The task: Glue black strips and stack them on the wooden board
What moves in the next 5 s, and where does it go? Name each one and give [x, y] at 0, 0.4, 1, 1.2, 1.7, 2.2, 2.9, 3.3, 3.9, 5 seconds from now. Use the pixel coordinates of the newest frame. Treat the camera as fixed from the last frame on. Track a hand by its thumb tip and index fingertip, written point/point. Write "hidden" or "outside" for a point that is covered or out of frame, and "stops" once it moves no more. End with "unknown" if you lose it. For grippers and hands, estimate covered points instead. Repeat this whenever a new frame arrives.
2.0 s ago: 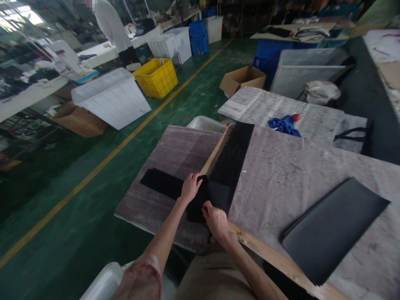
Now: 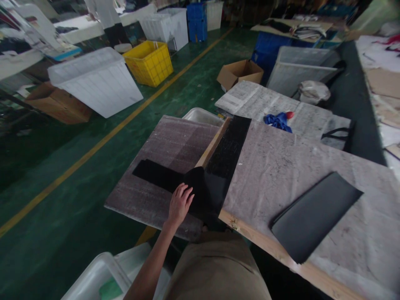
left hand: [192, 195]/[194, 189] [196, 197]/[199, 190] [202, 212]/[200, 190] [200, 213]/[201, 190] [197, 211]/[201, 190] [198, 207]/[203, 187] [200, 207]/[203, 188] [196, 197]/[191, 184] [183, 188]/[184, 190] [183, 187]/[182, 184]

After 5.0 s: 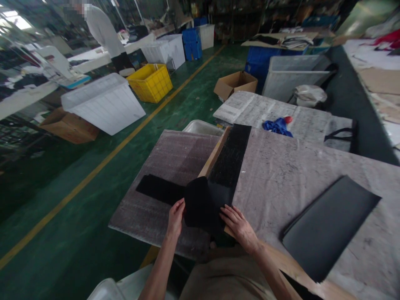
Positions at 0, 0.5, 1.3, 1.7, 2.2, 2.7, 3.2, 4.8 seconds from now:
left hand: [185, 202]/[184, 199] [186, 205]/[185, 202] [193, 213]/[190, 213] [194, 206]/[190, 206] [194, 205]/[188, 205] [187, 209]/[183, 209] [192, 208]/[189, 202] unknown
right hand: [227, 224]/[218, 215] [229, 219]/[220, 211] [229, 219]/[220, 211] [229, 218]/[220, 211] [232, 218]/[221, 213] [243, 228]/[231, 220] [322, 290]/[321, 279] unknown

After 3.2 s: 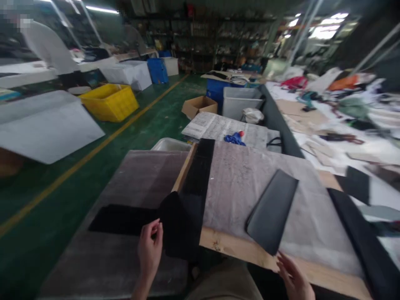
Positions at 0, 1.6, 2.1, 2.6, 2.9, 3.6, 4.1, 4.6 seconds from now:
dark grey-black rectangular strip: [273, 210] [273, 210] [276, 205] [282, 206] [283, 212] [300, 218] [300, 219] [296, 219]

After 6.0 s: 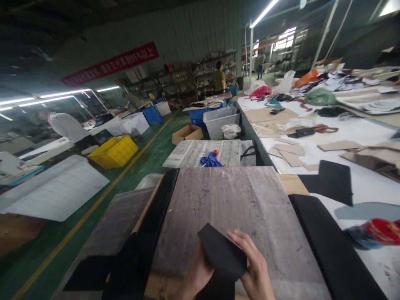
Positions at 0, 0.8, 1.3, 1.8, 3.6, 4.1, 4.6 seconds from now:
dark grey-black rectangular strip: [223, 260] [206, 219] [185, 201] [182, 197] stops
left hand: [223, 245]/[218, 239] [196, 235]/[195, 237] unknown
right hand: [231, 254]/[227, 242] [209, 195]/[212, 196] [188, 180]/[192, 181] [188, 176]/[190, 175] [194, 169]/[194, 168] [191, 172]/[190, 170] [191, 171]/[190, 170]

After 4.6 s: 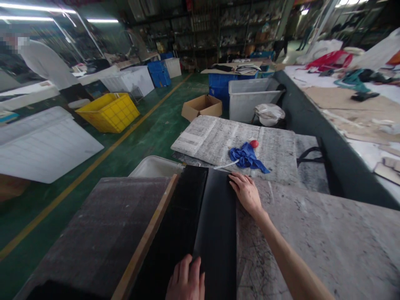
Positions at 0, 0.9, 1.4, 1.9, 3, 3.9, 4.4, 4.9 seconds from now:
dark grey-black rectangular strip: [216, 233] [213, 248] [219, 240] [221, 238] [219, 239] stops
right hand: [231, 182]/[227, 177] [231, 182]/[228, 176] [232, 181]/[228, 176] [232, 181]/[229, 175] [236, 179]/[231, 176] [231, 183]/[229, 179] [230, 183]/[232, 180] [229, 183]/[233, 186]

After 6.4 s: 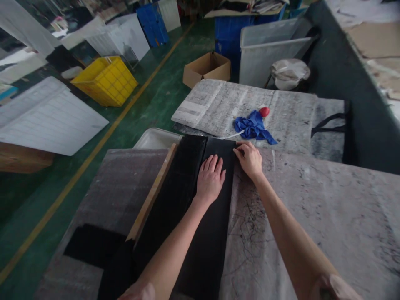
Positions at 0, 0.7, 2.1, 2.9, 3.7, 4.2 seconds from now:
dark grey-black rectangular strip: [211, 212] [209, 210] [230, 199] stops
right hand: [235, 150]/[235, 153] [234, 185]/[229, 179] unknown

